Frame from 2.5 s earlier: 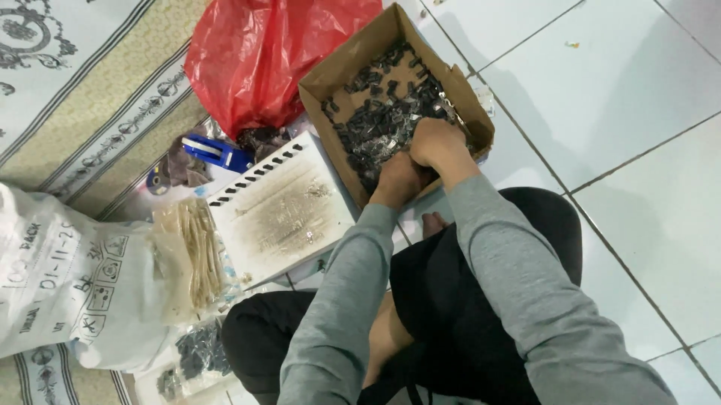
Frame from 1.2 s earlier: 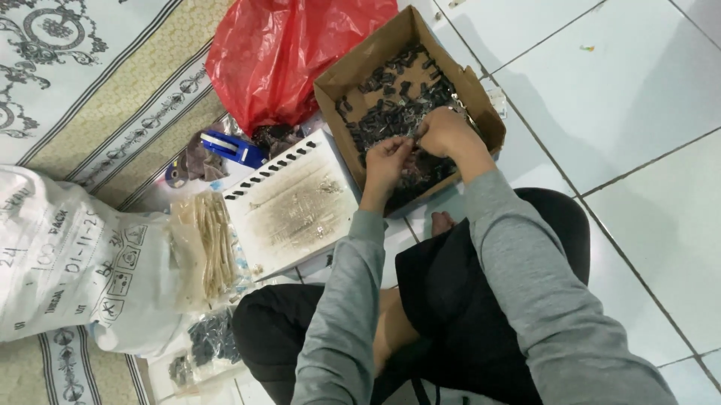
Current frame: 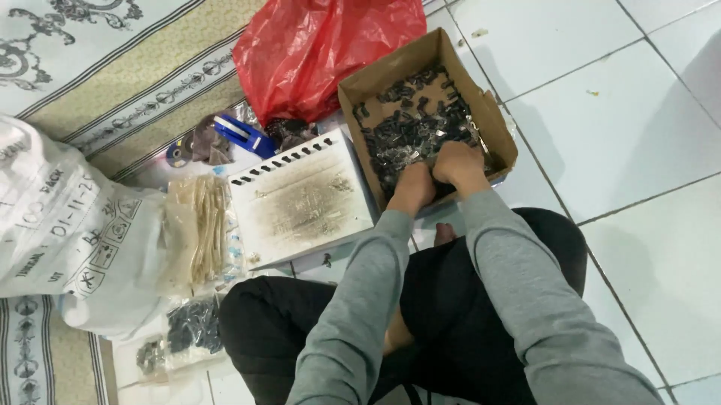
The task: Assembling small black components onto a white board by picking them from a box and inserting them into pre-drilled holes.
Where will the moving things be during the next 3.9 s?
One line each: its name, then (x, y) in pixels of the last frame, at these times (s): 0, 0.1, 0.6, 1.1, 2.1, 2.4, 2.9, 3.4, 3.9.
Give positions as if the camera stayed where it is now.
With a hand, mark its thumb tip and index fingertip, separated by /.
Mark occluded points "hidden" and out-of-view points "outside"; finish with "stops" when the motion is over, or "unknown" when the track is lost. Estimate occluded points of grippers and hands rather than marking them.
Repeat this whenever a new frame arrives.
small black component: hidden hidden (337, 182) (321, 167) (324, 164) (328, 163) (330, 148) stops
left hand: (425, 180)/(427, 180) (425, 179)/(426, 175) (328, 183)/(332, 176) (314, 173)/(315, 166) (319, 170)/(317, 163) (322, 168)/(322, 161) (318, 170)/(312, 154) (331, 169)/(323, 150) (331, 169)/(323, 150)
right hand: (446, 161)/(449, 169) (437, 153)/(445, 156) (379, 147)/(376, 146) (320, 163)/(320, 163) (322, 164)/(320, 168) (324, 165)/(321, 167) (328, 145)/(326, 143) stops

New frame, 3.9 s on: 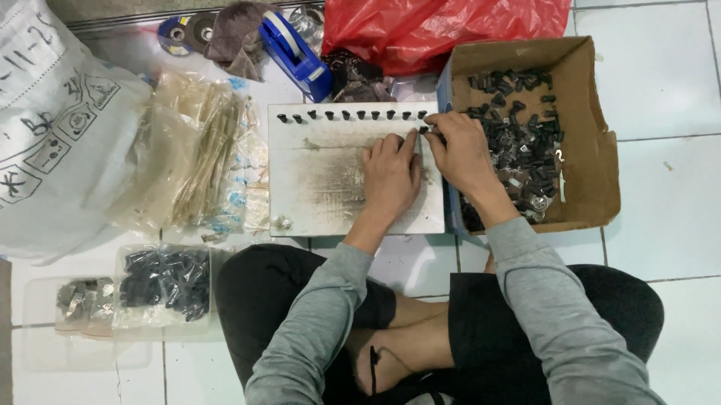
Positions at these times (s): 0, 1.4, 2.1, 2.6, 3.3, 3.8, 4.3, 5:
left hand: (417, 157)/(415, 131) (501, 186)/(507, 178) (508, 195)/(510, 184) (490, 184)/(496, 179) (494, 154)/(488, 152) (503, 147)/(502, 149) (497, 172)/(499, 168) (406, 188)/(409, 182)
right hand: (427, 135)/(425, 123) (468, 182)/(466, 192) (500, 176)/(492, 176) (507, 182)/(500, 184) (517, 172)/(513, 166) (513, 174)/(510, 169) (514, 170)/(510, 168) (445, 193)/(439, 192)

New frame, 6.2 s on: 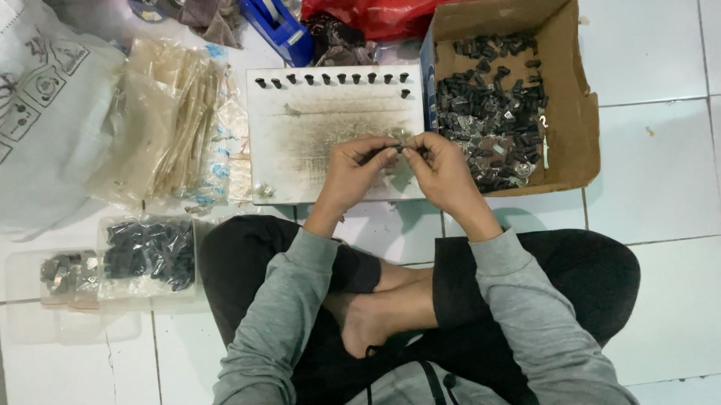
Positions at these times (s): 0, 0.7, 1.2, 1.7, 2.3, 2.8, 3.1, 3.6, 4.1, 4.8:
small black component: (399, 146) (399, 121) (384, 102) (384, 102) (392, 114) (389, 119) (388, 117) (391, 114) (392, 114) (395, 121)
left hand: (394, 150)/(396, 141) (386, 142)/(383, 119) (384, 141)/(373, 106) (387, 141)/(378, 106) (382, 121)/(387, 112) (378, 119)/(383, 111) (379, 119)/(383, 109) (380, 118)/(386, 110) (384, 121)/(385, 111) (388, 127)/(390, 118)
right hand: (409, 153)/(403, 154) (407, 124)/(406, 116) (391, 104)/(387, 98) (391, 107)/(388, 99) (399, 114)/(397, 109) (394, 120)/(390, 124) (397, 119)/(394, 122) (395, 119)/(396, 107) (402, 112)/(400, 111) (404, 118)/(401, 119)

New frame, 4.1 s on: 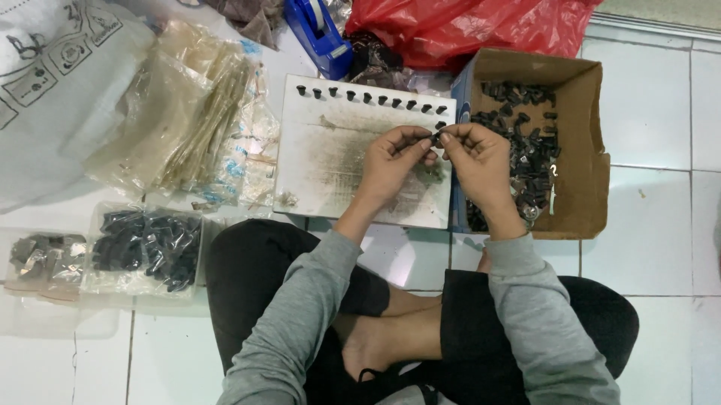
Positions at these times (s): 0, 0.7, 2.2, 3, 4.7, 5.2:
small black component: (436, 137) (438, 144) (433, 137) (427, 124) (468, 135) (468, 135)
left hand: (429, 142)/(430, 133) (432, 149)/(435, 140) (430, 146)/(431, 127) (427, 161)/(420, 130) (444, 356)/(453, 337) (444, 286)/(442, 274)
right hand: (446, 137)/(443, 135) (445, 143)/(441, 143) (444, 139)/(445, 133) (431, 129)/(430, 121) (446, 308)/(454, 296) (492, 307)/(490, 300)

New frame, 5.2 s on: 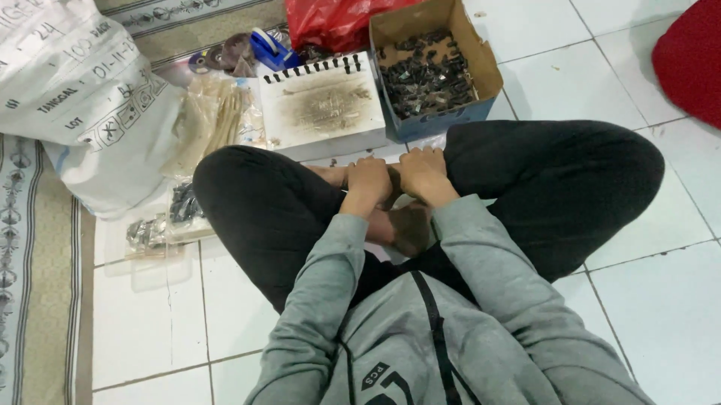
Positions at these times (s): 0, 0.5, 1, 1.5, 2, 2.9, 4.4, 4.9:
left hand: (380, 179)/(380, 175) (394, 129)/(397, 129) (415, 89)/(421, 82) (420, 110)/(426, 102) (429, 106)/(428, 104) (353, 88)/(355, 88) (350, 85)/(351, 80) (353, 80)/(353, 78)
right hand: (404, 168)/(409, 171) (418, 119)/(417, 118) (432, 110)/(431, 101) (435, 112)/(437, 113) (434, 106)/(437, 112) (409, 75)/(408, 79) (354, 71)/(352, 74) (358, 75)/(355, 79)

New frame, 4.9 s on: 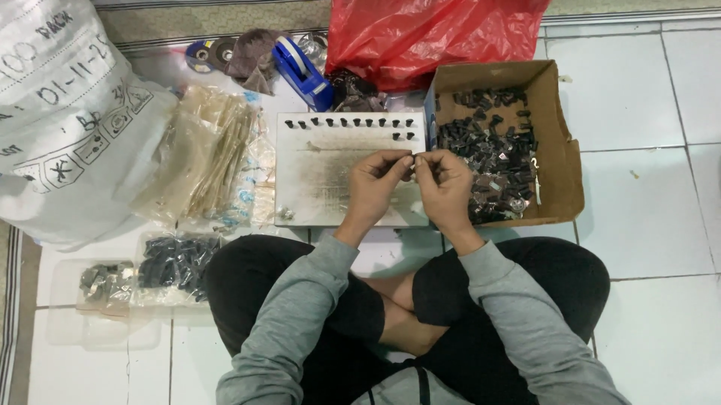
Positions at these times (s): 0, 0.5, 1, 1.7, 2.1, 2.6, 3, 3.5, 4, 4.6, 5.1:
small black component: (412, 160) (410, 160) (381, 140) (380, 136) stops
left hand: (410, 160)/(410, 153) (401, 160)/(405, 154) (368, 162)/(364, 144) (376, 164)/(367, 139) (376, 160)/(365, 138) (435, 172)/(427, 187) (479, 199)/(483, 192) (465, 176)/(466, 174) (476, 165)/(467, 166) (476, 162)/(468, 168) (472, 154)/(468, 157)
right hand: (420, 160)/(415, 164) (413, 161)/(411, 161) (381, 138)/(382, 138) (376, 137)/(379, 133) (381, 135)/(382, 129) (497, 152)/(499, 142) (483, 178)/(479, 176) (494, 176)/(489, 180) (488, 169)/(485, 170) (491, 169)/(487, 172) (494, 179)/(489, 176)

